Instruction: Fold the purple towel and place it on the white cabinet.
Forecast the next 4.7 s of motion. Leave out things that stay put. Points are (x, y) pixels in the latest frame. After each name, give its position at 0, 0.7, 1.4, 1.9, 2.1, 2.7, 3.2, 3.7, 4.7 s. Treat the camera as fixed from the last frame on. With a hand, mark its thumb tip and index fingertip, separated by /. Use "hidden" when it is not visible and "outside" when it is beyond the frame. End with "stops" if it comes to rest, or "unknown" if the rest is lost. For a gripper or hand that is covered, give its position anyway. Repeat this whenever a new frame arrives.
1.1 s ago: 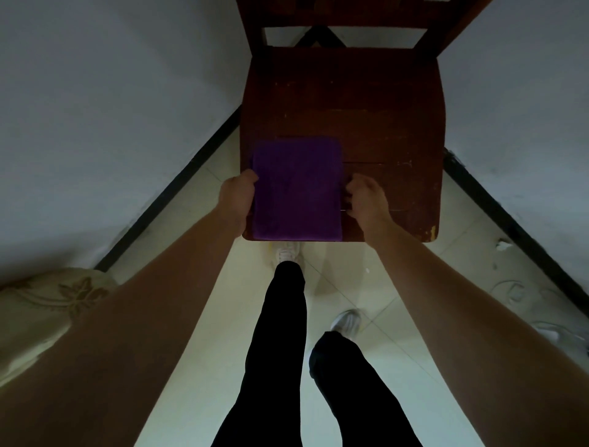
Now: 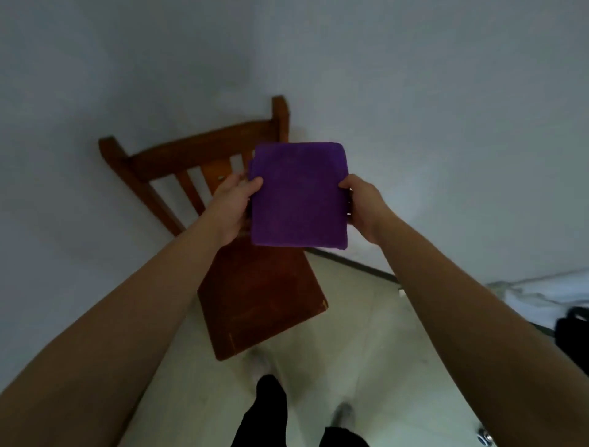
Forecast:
folded purple towel: (299, 195) outside hidden hidden hidden hidden hidden hidden hidden
left hand: (262, 181)/(266, 175) outside unknown

